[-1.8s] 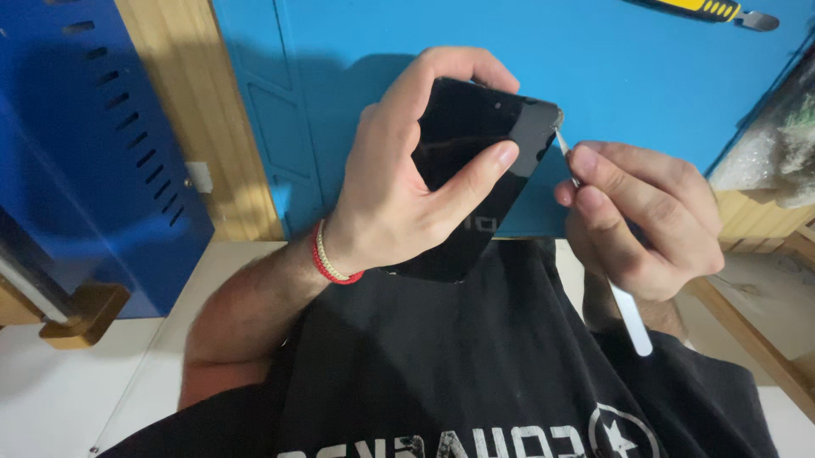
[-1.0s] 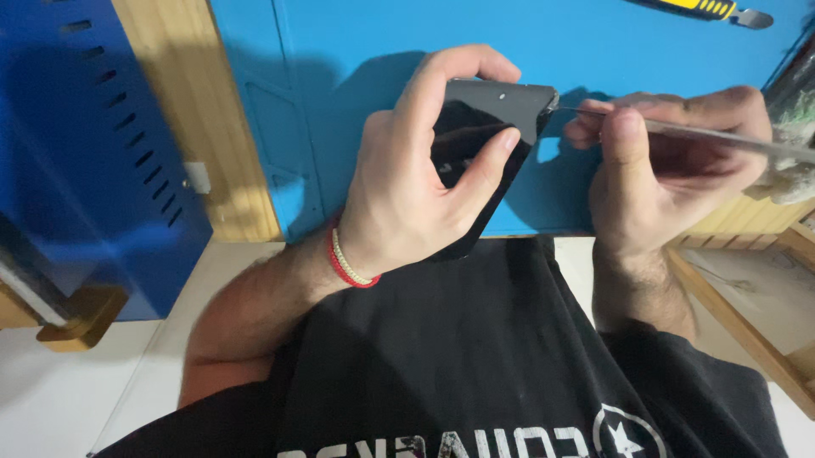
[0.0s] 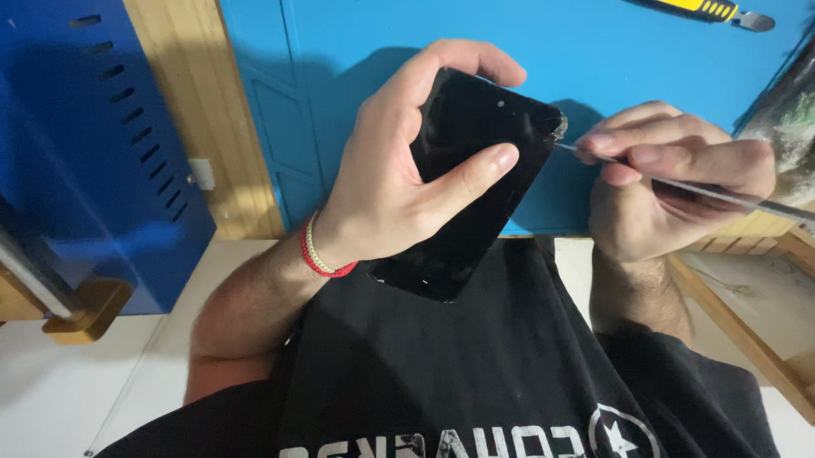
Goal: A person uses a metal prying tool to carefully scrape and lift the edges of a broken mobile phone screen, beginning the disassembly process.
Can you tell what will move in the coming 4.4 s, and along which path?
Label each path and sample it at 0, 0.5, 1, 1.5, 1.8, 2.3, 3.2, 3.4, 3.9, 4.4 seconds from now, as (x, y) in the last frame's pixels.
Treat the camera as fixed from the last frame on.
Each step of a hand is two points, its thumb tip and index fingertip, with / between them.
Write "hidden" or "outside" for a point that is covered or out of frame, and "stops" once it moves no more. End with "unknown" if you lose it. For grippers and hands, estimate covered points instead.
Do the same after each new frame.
black phone screen with a cracked corner: (463, 182) (457, 186) (457, 185) (459, 186) (460, 183) (466, 173) (462, 168) (462, 168) (465, 165) (466, 163)
silver metal scalpel: (685, 186) (673, 220) (686, 195) (675, 215) (680, 197) (642, 224) (596, 225) (594, 215) (583, 213) (578, 212)
left hand: (513, 145)/(509, 80) (511, 147)/(507, 78) (510, 148)/(507, 76) (510, 146)/(508, 74) (514, 145)/(512, 73) (511, 129)/(502, 62) (504, 115)/(483, 30) (504, 115)/(480, 34) (506, 112)/(484, 28) (506, 110)/(486, 18)
right hand: (619, 167)/(647, 161) (600, 188)/(631, 171) (614, 171)/(650, 167) (600, 180)/(630, 170) (603, 162)/(636, 156) (594, 151)/(654, 165) (572, 142)/(585, 157) (564, 144)/(575, 156) (560, 142)/(574, 151) (556, 142)/(571, 151)

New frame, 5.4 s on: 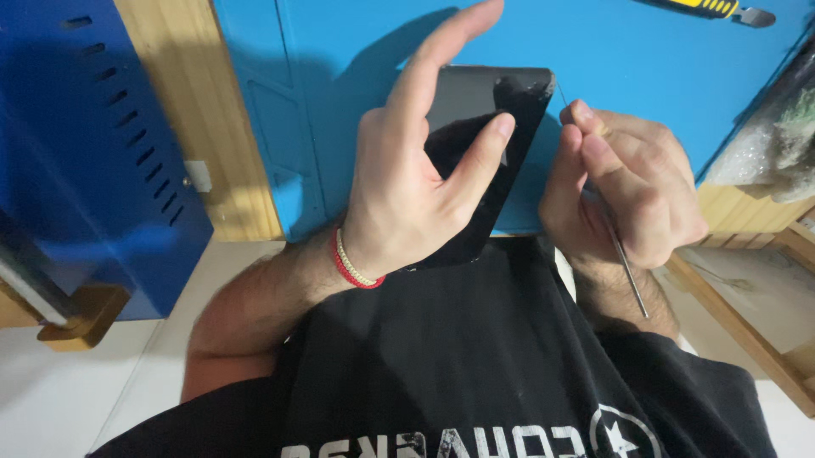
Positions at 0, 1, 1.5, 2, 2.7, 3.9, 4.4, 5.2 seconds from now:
black phone screen with a cracked corner: (466, 165) (465, 167) (460, 177) (460, 172) (463, 169) (461, 169) (435, 179) (463, 173)
silver metal scalpel: (604, 207) (620, 197) (540, 126) stops
left hand: (505, 115)/(484, 18) (506, 116)/(479, 21) (499, 132)/(482, 32) (503, 135)/(481, 35) (504, 133)/(483, 41) (500, 134)/(482, 40) (503, 158)/(500, 69) (501, 135)/(479, 38)
right hand: (577, 133)/(590, 147) (595, 118)/(610, 133) (619, 77)/(593, 82) (556, 101)/(561, 115) (549, 97)/(564, 114) (578, 99)/(594, 111) unknown

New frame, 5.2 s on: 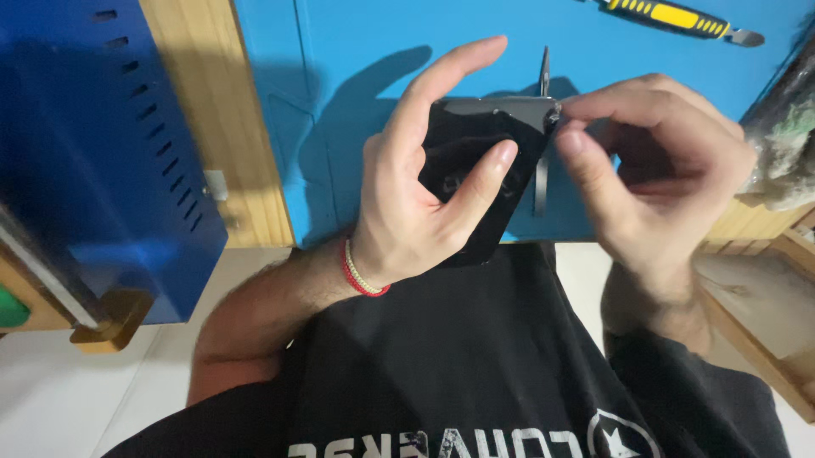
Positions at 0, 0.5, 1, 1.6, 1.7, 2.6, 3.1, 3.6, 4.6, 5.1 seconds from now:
black phone screen with a cracked corner: (471, 179) (472, 181) (471, 191) (462, 197) (462, 198) (483, 183) stops
silver metal scalpel: (542, 134) (542, 134) (542, 134) (564, 178) (602, 196) (687, 51) (689, 106) (679, 74) stops
left hand: (508, 143)/(486, 52) (510, 144)/(493, 57) (509, 149)/(493, 60) (500, 154)/(483, 59) (498, 154)/(483, 58) (524, 145)/(512, 61) stops
right hand: (558, 118)/(566, 114) (562, 121)/(568, 122) (593, 105)/(584, 112) (561, 205)/(583, 177) (602, 213)/(616, 189) (658, 60)/(666, 72) (621, 108)/(644, 91) (619, 91)/(628, 95) (615, 89)/(614, 105) (612, 100)/(620, 107)

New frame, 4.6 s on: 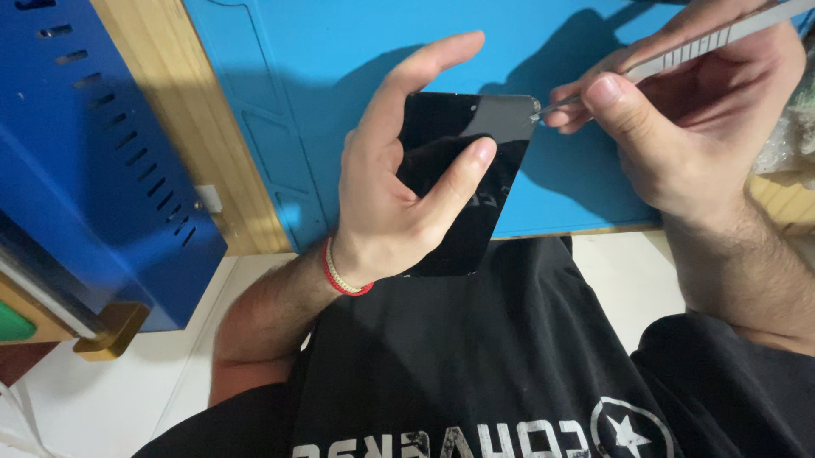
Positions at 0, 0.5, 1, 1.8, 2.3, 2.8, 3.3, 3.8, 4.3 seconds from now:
silver metal scalpel: (675, 57) (670, 54) (675, 61) (680, 62) (677, 77) (680, 67) (673, 73) (671, 75) (670, 57)
right hand: (587, 73)/(594, 89) (585, 86)/(600, 91) (591, 94)/(633, 81) (599, 97)/(651, 65) (585, 89)/(620, 91) (600, 83)/(636, 71) (594, 86)/(636, 69) (579, 91)/(624, 81) (583, 94)/(627, 79)

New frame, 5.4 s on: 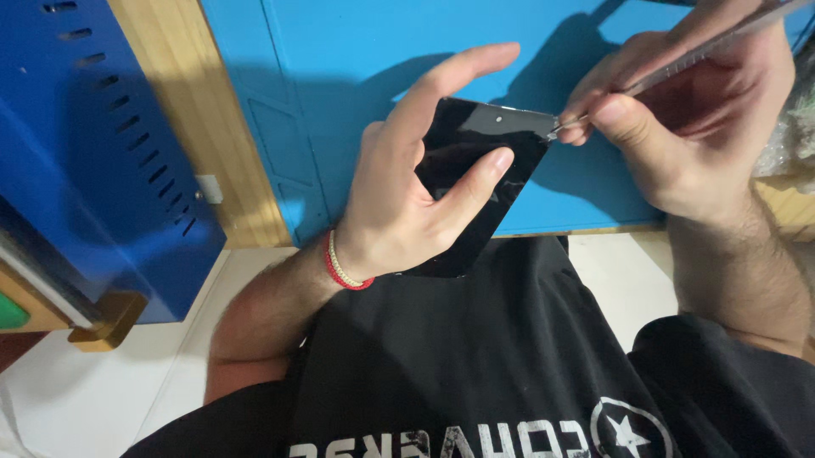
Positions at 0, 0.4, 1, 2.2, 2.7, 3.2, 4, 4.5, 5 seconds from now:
black phone screen with a cracked corner: (458, 187) (458, 194) (449, 189) (449, 209) (434, 192) (448, 177) (450, 175) (448, 165) (453, 177)
silver metal scalpel: (684, 61) (667, 52) (702, 44) (511, 89) outside (703, 20) (687, 23) (683, 59) (646, 173)
left hand: (505, 150)/(502, 59) (509, 155)/(510, 64) (491, 146)/(474, 57) (485, 193)/(498, 125) (466, 148)/(458, 80) (474, 127)/(444, 49) (482, 127)/(472, 83) (472, 120)/(458, 76) (471, 119)/(456, 71)
right hand: (595, 95)/(647, 73) (592, 111)/(611, 105) (618, 85)/(660, 60) (502, 71)/(478, 30) (709, 6)/outside (625, 61)/(639, 37) (593, 39)/(640, 28) (587, 80)/(605, 66) (553, 120)/(566, 118)

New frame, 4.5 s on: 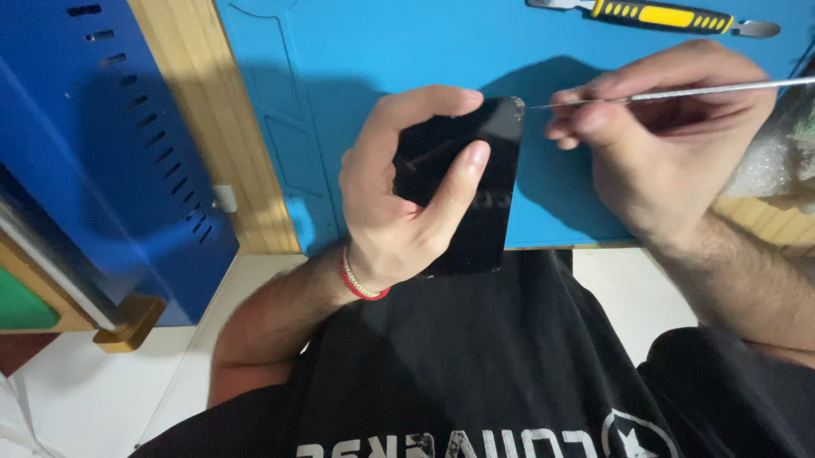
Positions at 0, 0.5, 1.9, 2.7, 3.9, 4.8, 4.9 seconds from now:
black phone screen with a cracked corner: (453, 184) (457, 196) (451, 197) (449, 196) (453, 202) stops
silver metal scalpel: (675, 93) (640, 198) (598, 196) (605, 209) (661, 99) (658, 90) (658, 98)
left hand: (476, 144)/(464, 103) (475, 143)/(462, 99) (471, 140)/(454, 98) (472, 140)/(456, 98) (485, 157)/(483, 118) (489, 156)/(488, 113) (489, 155)/(488, 113)
right hand: (585, 109)/(603, 95) (553, 144)/(565, 143) (561, 115)/(560, 138) (551, 126)/(556, 152) (571, 116)/(584, 113) (568, 113)/(589, 106) (566, 115)/(583, 110)

